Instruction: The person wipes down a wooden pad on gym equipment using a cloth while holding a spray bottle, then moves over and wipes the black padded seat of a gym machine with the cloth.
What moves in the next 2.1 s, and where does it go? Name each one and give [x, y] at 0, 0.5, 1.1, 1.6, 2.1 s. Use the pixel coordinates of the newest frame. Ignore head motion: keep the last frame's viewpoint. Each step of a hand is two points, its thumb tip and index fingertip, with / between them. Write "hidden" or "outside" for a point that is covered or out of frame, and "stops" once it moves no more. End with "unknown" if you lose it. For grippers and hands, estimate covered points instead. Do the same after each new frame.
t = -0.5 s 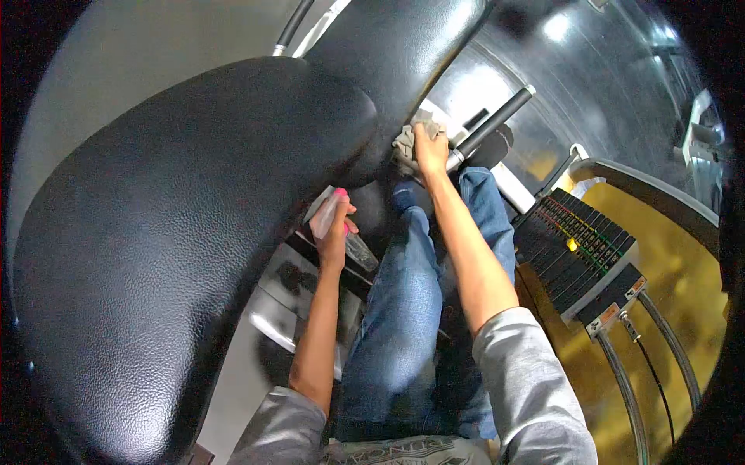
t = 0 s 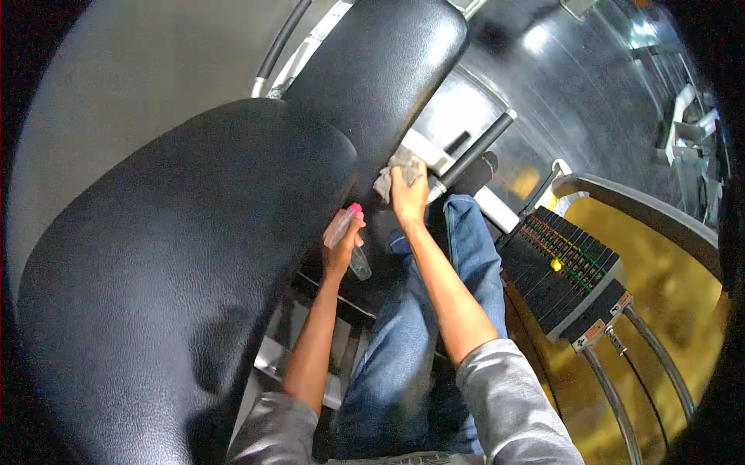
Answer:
crumpled grey cloth: [396, 174] [375, 182] [382, 172] [386, 165] [375, 152]
clear spray bottle with pink nozzle: [352, 243] [360, 235] [358, 238] [367, 235] [389, 215]
left hand: [358, 212]/[359, 208] [356, 197]/[360, 195] [340, 193]/[359, 206] [360, 201]/[367, 204] [403, 185]/[402, 193]
right hand: [393, 163]/[403, 153] [385, 193]/[376, 175] [391, 169]/[380, 153] [400, 160]/[389, 148] [387, 147]/[373, 144]

